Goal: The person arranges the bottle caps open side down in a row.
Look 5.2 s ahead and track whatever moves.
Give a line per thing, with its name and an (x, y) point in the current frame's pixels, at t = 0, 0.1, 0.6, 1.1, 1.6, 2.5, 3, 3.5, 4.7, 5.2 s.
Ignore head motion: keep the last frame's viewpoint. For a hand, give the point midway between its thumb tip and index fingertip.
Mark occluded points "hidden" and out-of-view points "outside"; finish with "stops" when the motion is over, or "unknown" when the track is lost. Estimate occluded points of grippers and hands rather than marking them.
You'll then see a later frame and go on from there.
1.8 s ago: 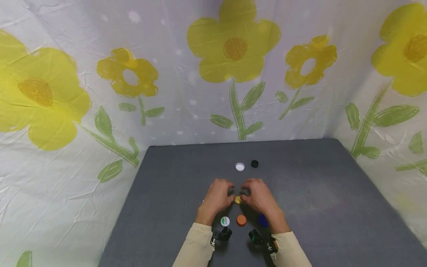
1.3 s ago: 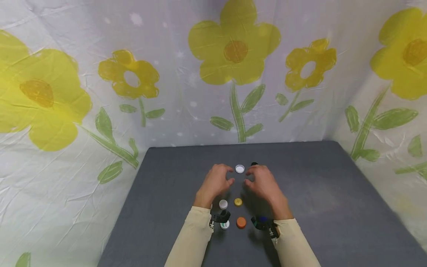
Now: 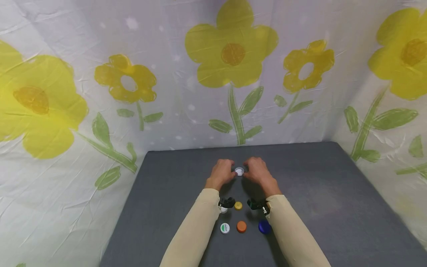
white bottle cap: (240, 171) (239, 171) (239, 172) (239, 171) (240, 169) (238, 169) (237, 173) (238, 179) (243, 184) (242, 185)
left hand: (232, 168) (232, 168) (233, 172) (233, 172) (234, 169) (232, 170) (231, 174) (232, 180) (234, 186) (237, 185)
right hand: (239, 169) (239, 169) (239, 172) (238, 171) (239, 169) (237, 170) (236, 173) (237, 181) (241, 185) (240, 186)

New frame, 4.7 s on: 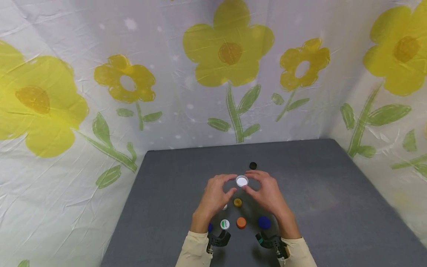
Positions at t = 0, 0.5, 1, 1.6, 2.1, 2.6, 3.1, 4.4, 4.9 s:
white bottle cap: (242, 181) (241, 182) (240, 178) (240, 178) (245, 179) (253, 182) (257, 193) (257, 201) (257, 202)
left hand: (233, 183) (236, 181) (234, 178) (234, 179) (239, 178) (247, 183) (252, 192) (250, 198) (246, 176)
right hand: (239, 182) (239, 183) (240, 176) (238, 179) (243, 180) (251, 184) (256, 193) (255, 200) (256, 180)

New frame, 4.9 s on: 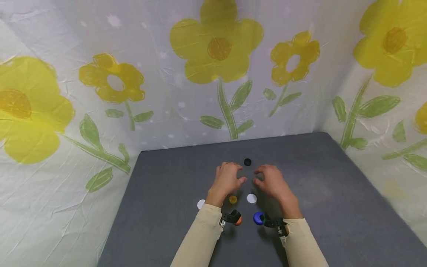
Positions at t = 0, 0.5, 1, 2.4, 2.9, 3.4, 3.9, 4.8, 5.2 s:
black bottle cap: (248, 162) (248, 162) (248, 162) (249, 158) (248, 158) (248, 159) (248, 168) (246, 177) (245, 177)
left hand: (240, 173) (240, 162) (241, 158) (242, 159) (243, 158) (243, 160) (242, 168) (238, 176) (240, 176)
right hand: (251, 177) (250, 163) (247, 160) (246, 160) (246, 159) (246, 162) (245, 170) (243, 178) (244, 176)

